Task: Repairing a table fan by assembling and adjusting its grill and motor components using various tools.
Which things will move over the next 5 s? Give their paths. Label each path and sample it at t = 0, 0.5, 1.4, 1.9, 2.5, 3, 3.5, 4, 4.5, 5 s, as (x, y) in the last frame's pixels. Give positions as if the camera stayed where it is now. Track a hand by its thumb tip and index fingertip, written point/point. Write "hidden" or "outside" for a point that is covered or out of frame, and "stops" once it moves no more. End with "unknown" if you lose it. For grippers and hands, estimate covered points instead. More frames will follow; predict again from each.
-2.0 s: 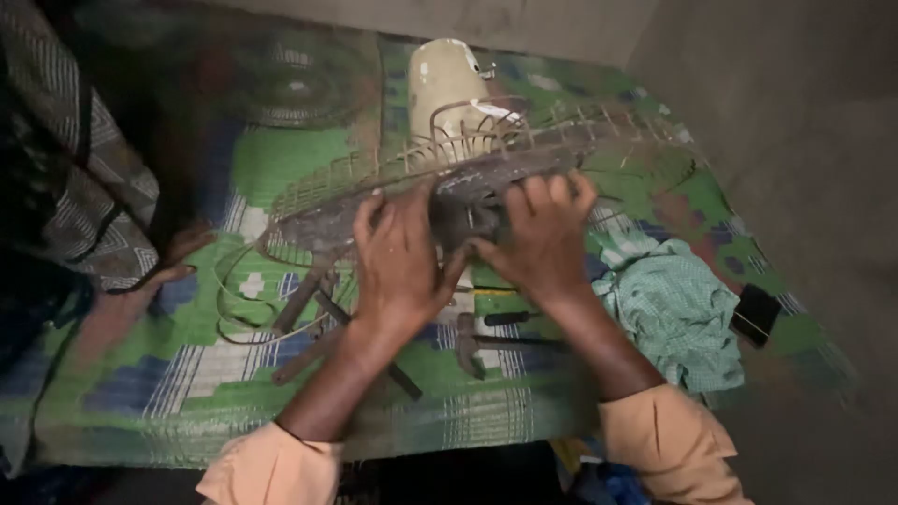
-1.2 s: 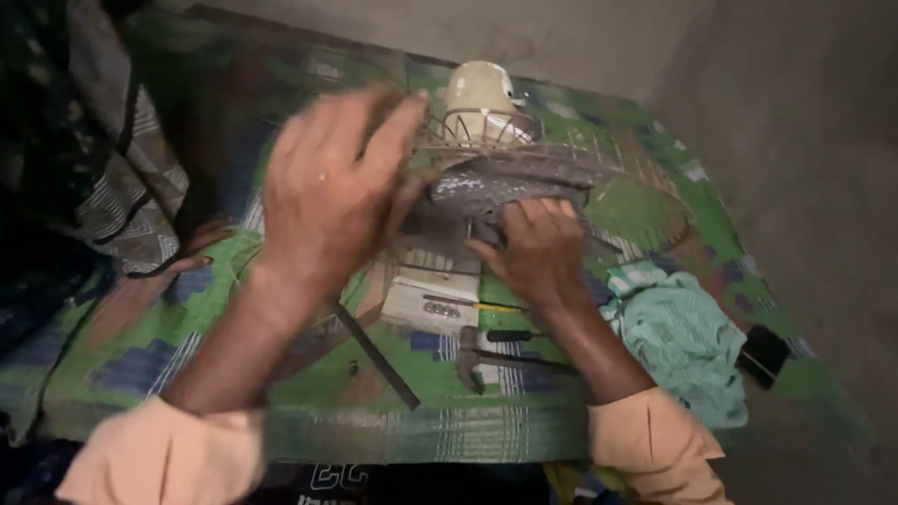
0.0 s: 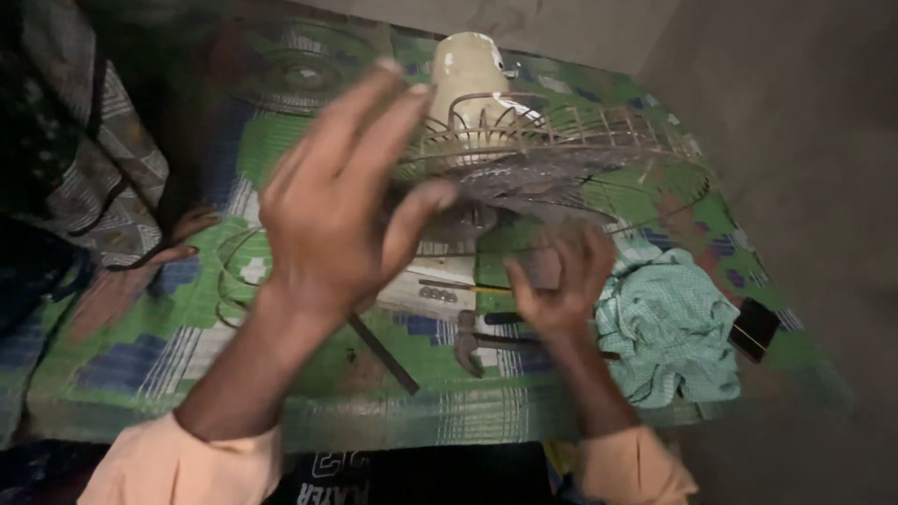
flat rusty metal strip: (321, 328) (321, 328) (321, 328) (358, 271) (222, 303) (313, 404) (460, 327) (535, 220) (533, 220) (528, 211)
left hand: (461, 188)/(419, 97) (338, 395)/(323, 383) (309, 350)/(302, 337) (284, 285)/(290, 284) (98, 335)/(104, 337) (183, 443)/(179, 429) (402, 353)/(408, 337) (335, 122)/(312, 131) (356, 126)/(308, 135) (363, 148)/(317, 145)
right hand: (511, 257)/(549, 233) (527, 346)/(531, 339) (522, 362)/(528, 354) (514, 369)/(522, 357) (511, 377)/(519, 368) (505, 372)/(521, 347) (527, 365)/(521, 355) (573, 244)/(568, 240) (575, 243)/(578, 240) (561, 230)/(561, 227)

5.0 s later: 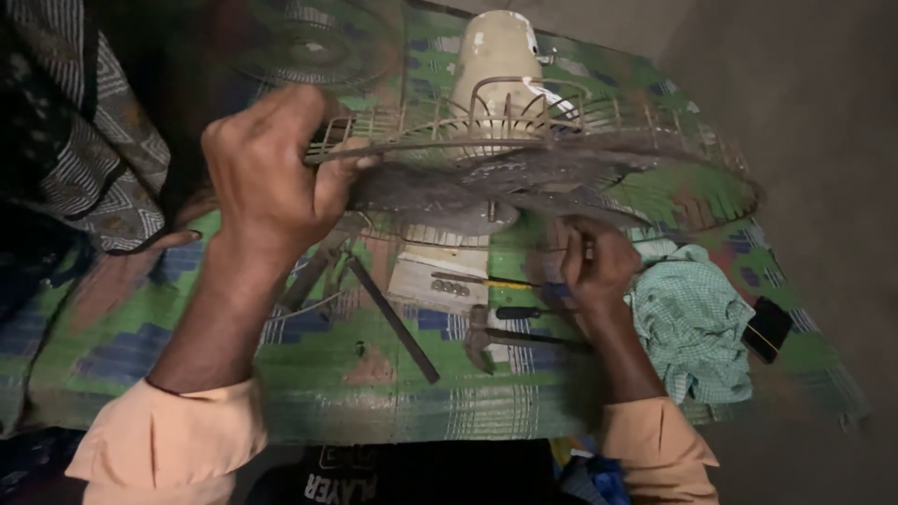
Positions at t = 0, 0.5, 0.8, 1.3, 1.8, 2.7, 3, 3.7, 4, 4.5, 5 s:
flat rusty metal strip: (544, 208) (536, 224) (547, 252) (541, 205) (531, 219) (536, 209) (526, 213) (524, 216) (521, 215) (520, 211) (508, 199)
left hand: (370, 138)/(320, 134) (345, 133)/(317, 123) (333, 184)/(292, 110) (306, 163)/(314, 134) (306, 177)/(310, 141) (327, 188)/(320, 154) (325, 180)/(320, 153) (319, 192)/(317, 155) (308, 191)/(312, 149) (309, 187)/(314, 156) (327, 184)/(327, 157)
right hand: (575, 226)/(576, 223) (564, 247)/(568, 245) (600, 289)/(608, 266) (580, 222)/(580, 219) (568, 233)/(570, 229) (558, 225)/(560, 219) (544, 232)/(546, 230) (552, 240)/(554, 240) (544, 241)/(547, 238) (541, 233)/(546, 230) (531, 216)/(532, 214)

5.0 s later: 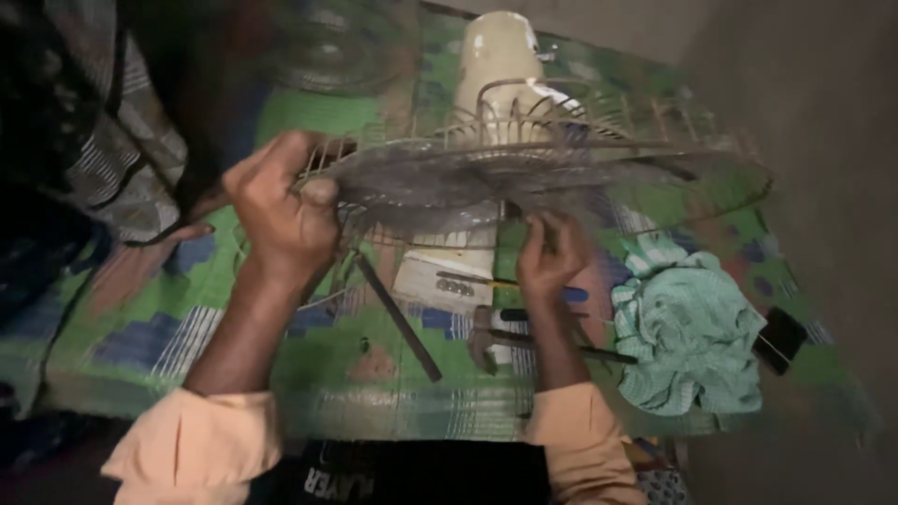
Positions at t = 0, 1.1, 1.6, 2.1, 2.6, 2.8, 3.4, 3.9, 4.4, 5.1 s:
dark grey fan blade: (500, 188) (500, 188) (500, 188) (500, 188) (500, 187) (499, 191) (500, 196) (486, 201) (493, 196) (499, 199)
flat rusty metal strip: (516, 199) (515, 199) (513, 200) (489, 193) (503, 199) (511, 204) (515, 212) (524, 219) (548, 218) (543, 228)
left hand: (331, 180)/(334, 154) (328, 180)/(330, 154) (335, 183)/(320, 132) (377, 217)/(306, 184) (337, 182)/(311, 165) (333, 191)/(319, 199) (335, 206)/(324, 199) (353, 233)/(348, 245) (354, 227)/(347, 238) (353, 228)/(344, 236)
right hand: (539, 216)/(540, 215) (531, 222)/(536, 217) (537, 223)/(540, 221) (528, 222)/(532, 218) (536, 222)/(547, 228) (538, 220)/(551, 233) (545, 226)/(555, 236) (556, 234)/(568, 233) (576, 233)/(586, 231) (572, 251)/(585, 263)

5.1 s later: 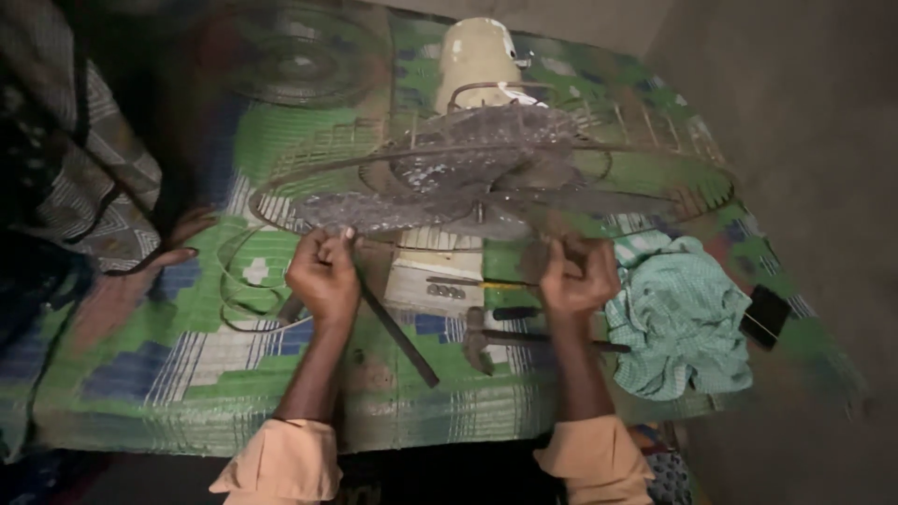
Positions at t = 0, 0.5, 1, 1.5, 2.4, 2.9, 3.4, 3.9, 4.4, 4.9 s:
flat rusty metal strip: (526, 217) (537, 200) (549, 203) (543, 221) (530, 227) (513, 228) (530, 209) (527, 234) (502, 230) (487, 213)
left hand: (343, 233)/(335, 242) (338, 231)/(331, 237) (346, 233)/(335, 236) (327, 233)/(314, 231) (379, 251)/(332, 221) (376, 242)/(359, 228) (381, 241)/(341, 224) (448, 246)/(425, 210) (400, 252)/(399, 247) (402, 214)/(395, 215)
right hand: (556, 236)/(569, 247) (572, 213)/(583, 217) (584, 213)/(596, 219) (576, 229)/(592, 233) (595, 219)/(605, 223) (577, 218)/(592, 219) (568, 202)/(584, 211) (543, 234)/(558, 243) (589, 250)/(584, 236) (571, 229)/(573, 222)

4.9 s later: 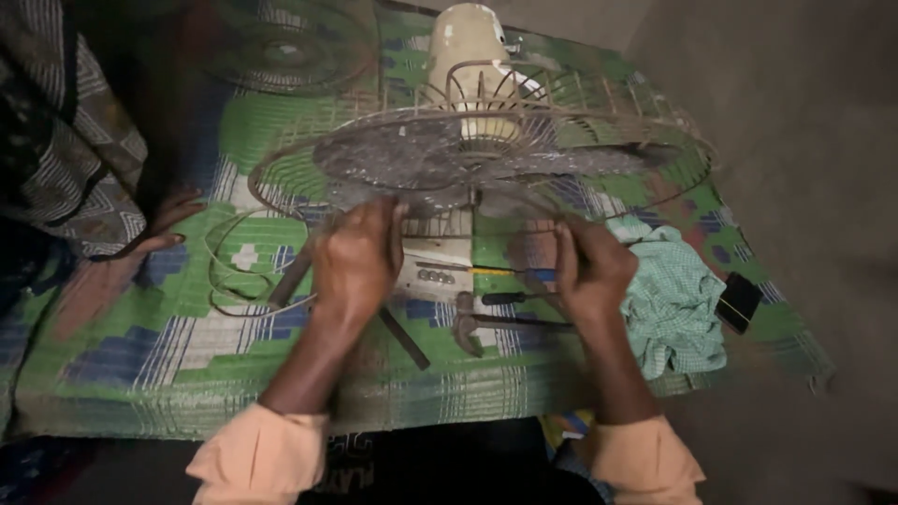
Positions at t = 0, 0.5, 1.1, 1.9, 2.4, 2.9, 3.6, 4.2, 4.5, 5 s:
table fan with cream motor and wire grill: (477, 123) (469, 126) (469, 127) (479, 128) (473, 122) (488, 123) (486, 124) (518, 124) stops
dark grey fan blade: (471, 171) (471, 171) (465, 174) (461, 177) (468, 171) (464, 173) (474, 174) (503, 175) (497, 176) (496, 174)
flat rusty metal strip: (484, 209) (479, 208) (481, 213) (463, 218) (480, 208) (466, 213) (510, 279) (506, 295) stops
left hand: (398, 208)/(390, 208) (394, 212)/(391, 213) (393, 223)/(390, 217) (384, 204)/(380, 202) (410, 207)/(396, 215) (388, 196)/(382, 189) (463, 208)/(437, 188) (476, 189)/(467, 180) (468, 192)/(460, 190) (465, 191)/(458, 183)
right hand: (566, 226)/(569, 220) (557, 223)/(556, 217) (557, 220)/(551, 219) (545, 230)/(544, 227) (569, 224)/(567, 217) (548, 231)/(547, 226) (559, 329)/(563, 321) (549, 325)/(550, 322) stops

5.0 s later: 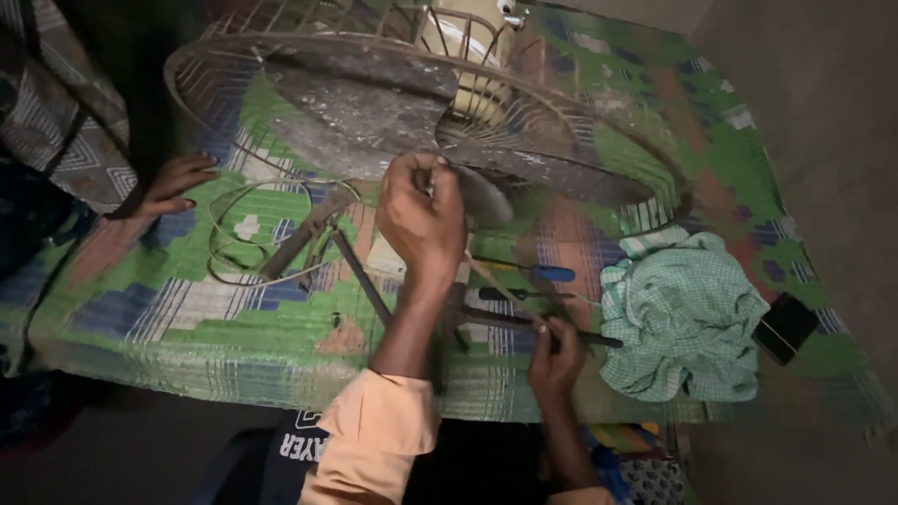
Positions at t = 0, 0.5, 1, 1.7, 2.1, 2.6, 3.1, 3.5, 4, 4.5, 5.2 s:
table fan with cream motor and wire grill: (455, 84) (443, 83) (435, 91) stops
dark grey fan blade: (438, 146) (438, 155) (426, 161) (426, 161) (426, 161) (426, 161) (426, 161) (438, 159) (432, 160) (422, 161) (457, 152)
flat rusty metal strip: (500, 288) (568, 275) (562, 277) (543, 285) (490, 275) (471, 215) (438, 223) (478, 201) (477, 195) (478, 199) (452, 190)
left hand: (435, 169)/(429, 161) (441, 167)/(425, 169) (418, 201)/(415, 188) (398, 194)/(396, 173) (393, 252)/(370, 220) (360, 206)/(301, 168) (381, 193)/(358, 179) (425, 163)/(399, 170) (389, 162)/(388, 161) (403, 204)/(398, 175) (458, 204)/(426, 197)
right hand: (545, 329)/(549, 322) (568, 326)/(570, 326) (567, 332)/(572, 330) (559, 332)/(564, 326) (556, 319)/(556, 311) (529, 218)/(536, 212) (506, 277)/(505, 273) (531, 240)/(520, 273) (517, 235)/(505, 261) (530, 240)/(526, 228) (507, 202)/(503, 197)

